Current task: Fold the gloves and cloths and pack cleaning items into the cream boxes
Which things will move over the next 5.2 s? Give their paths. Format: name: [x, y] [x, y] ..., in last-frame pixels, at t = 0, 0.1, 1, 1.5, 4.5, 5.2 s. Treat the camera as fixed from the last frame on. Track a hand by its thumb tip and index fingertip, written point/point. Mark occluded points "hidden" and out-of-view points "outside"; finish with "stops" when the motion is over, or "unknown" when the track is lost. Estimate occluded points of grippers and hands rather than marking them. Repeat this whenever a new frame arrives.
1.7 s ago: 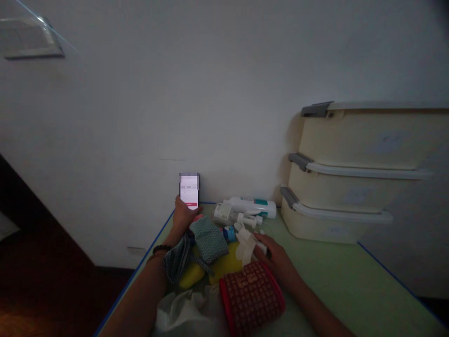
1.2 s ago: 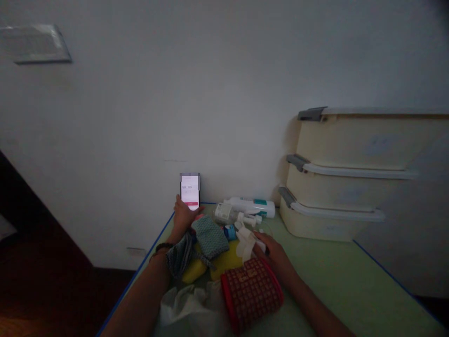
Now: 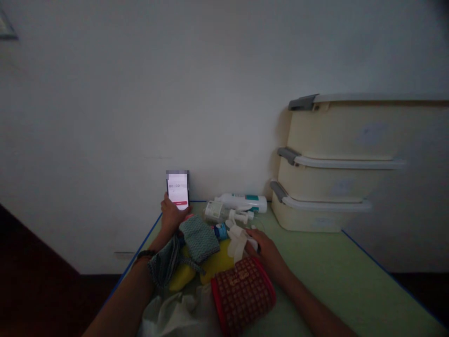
cream plastic box with grey latches: [358, 131] [358, 131] [358, 131] [358, 131] [274, 157] [248, 210]
white box lid with grey handle: [368, 98] [368, 98] [368, 98] [368, 98] [281, 94] [248, 163]
left hand: [190, 207]/[166, 193] [190, 207]/[166, 193] [190, 206]/[166, 192] [226, 230]/[227, 213] [182, 148]/[212, 137] [182, 164]/[194, 172]
right hand: [245, 242]/[240, 233] [245, 242]/[240, 232] [245, 242]/[239, 233] [245, 243]/[240, 232] [430, 121]/[341, 109] [330, 156]/[292, 169]

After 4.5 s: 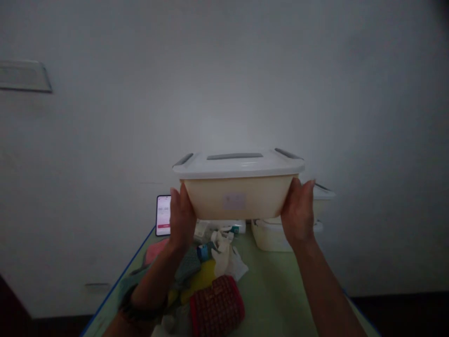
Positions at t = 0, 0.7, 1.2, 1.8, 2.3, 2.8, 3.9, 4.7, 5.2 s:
cream plastic box with grey latches: [237, 195] [222, 232] [213, 252] [212, 263] [214, 261] [214, 263] [216, 264] [215, 265] [204, 269]
white box lid with grey handle: [237, 161] [222, 196] [215, 215] [215, 224] [215, 223] [216, 225] [217, 225] [215, 221] [205, 225]
left hand: [176, 187]/[199, 175] [175, 196]/[183, 202] [178, 208]/[171, 196] [177, 211]/[183, 218] [183, 215]/[176, 209] [184, 218]/[180, 210] [181, 214]/[181, 207] [180, 207]/[180, 204] [173, 204]/[176, 211]
right hand: [311, 181]/[278, 165] [278, 192]/[258, 199] [256, 216]/[258, 235] [249, 223]/[257, 242] [248, 221]/[258, 239] [247, 222]/[249, 229] [247, 221]/[251, 212] [251, 215]/[249, 206] [242, 219]/[239, 214]

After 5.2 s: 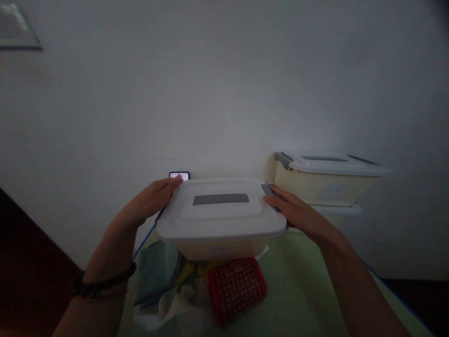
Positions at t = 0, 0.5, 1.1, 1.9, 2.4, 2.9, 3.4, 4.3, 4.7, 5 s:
white box lid with grey handle: [221, 201] [220, 203] [222, 205] [223, 205] [222, 204] [222, 204] [222, 203] [226, 210] [228, 211] [230, 207]
left hand: [184, 178]/[188, 186] [196, 190]/[190, 179] [199, 191]/[195, 179] [200, 190]/[196, 178] [198, 190]/[194, 178] [198, 191]/[195, 178] [199, 190]/[194, 177] [201, 186]/[202, 179] [203, 188]/[202, 178] [205, 181]/[204, 171]
right hand: [263, 196]/[258, 192] [263, 199]/[257, 202] [266, 201]/[259, 204] [265, 199]/[264, 211] [264, 198]/[263, 210] [268, 198]/[267, 210] [272, 197]/[274, 214] [234, 214]/[227, 202] [234, 213]/[226, 201] [238, 210]/[229, 198]

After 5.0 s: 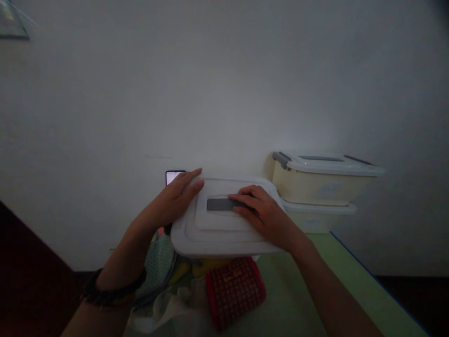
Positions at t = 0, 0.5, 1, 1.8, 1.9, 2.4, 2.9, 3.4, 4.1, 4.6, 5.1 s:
white box lid with grey handle: [229, 207] [238, 197] [236, 183] [236, 178] [236, 177] [243, 178] [246, 186] [273, 197] [285, 209] [343, 236] [335, 271]
left hand: [203, 180]/[201, 170] [205, 185]/[204, 163] [194, 176]/[183, 155] [211, 190]/[207, 166] [206, 185]/[196, 157] [177, 178]/[183, 151] [191, 178]/[202, 167] [204, 190]/[218, 171] [227, 184]/[225, 169] [249, 221]/[248, 212] [249, 224]/[245, 221]
right hand: [236, 210]/[227, 198] [252, 197]/[244, 187] [283, 180]/[272, 168] [283, 175]/[274, 167] [284, 175]/[274, 168] [291, 183]/[287, 159] [272, 194]/[274, 168] [260, 196]/[269, 191] [265, 185]/[278, 208] [320, 210]/[330, 229] [325, 249]/[328, 258]

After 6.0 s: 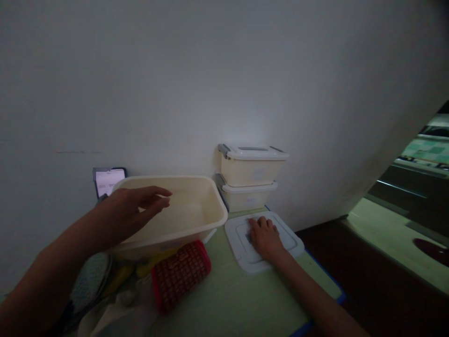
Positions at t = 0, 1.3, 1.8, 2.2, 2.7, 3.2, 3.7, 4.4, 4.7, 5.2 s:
cream plastic box with grey latches: [170, 215] [172, 197] [231, 210] [261, 219] stops
white box lid with grey handle: [262, 238] [266, 252] stops
green patterned cloth mitt: hidden hidden [151, 228] [151, 228] [151, 228] [151, 228] [107, 218] [107, 214] [108, 213] [73, 173]
left hand: [170, 202]/[174, 200] [118, 172]/[129, 182] [181, 192]/[190, 192] [219, 201]/[222, 206] [197, 206]/[198, 203] [148, 231]/[152, 229] [144, 230]/[151, 224] [141, 224]/[139, 221] [145, 229]/[148, 229] [136, 191]/[137, 187]
right hand: [253, 230]/[250, 223] [223, 164]/[215, 181] [265, 177]/[253, 188] unknown

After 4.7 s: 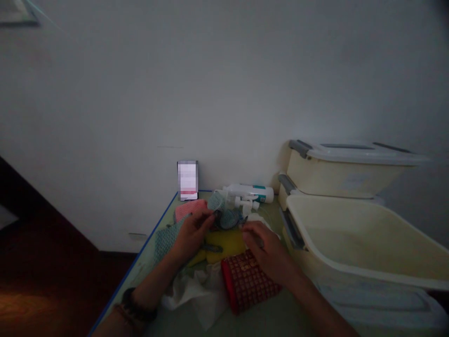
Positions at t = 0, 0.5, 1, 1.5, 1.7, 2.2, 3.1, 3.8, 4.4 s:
green patterned cloth mitt: [223, 211] [220, 171] [227, 222] [215, 212] [223, 205] hidden [228, 210] [256, 193] [237, 227]
left hand: [215, 219]/[217, 219] [214, 184]/[214, 180] [211, 209]/[217, 210] [210, 193]/[211, 202] [206, 191]/[206, 201] [203, 187]/[211, 187] [226, 185]/[216, 185] [217, 195]/[217, 194] [217, 224]/[218, 222]
right hand: [245, 234]/[241, 234] [221, 201]/[228, 184] [254, 213]/[258, 215] [248, 204]/[243, 209] [256, 188]/[253, 186] [230, 196]/[234, 203] [256, 189]/[246, 187] [292, 170]/[288, 163] [247, 226]/[243, 224]

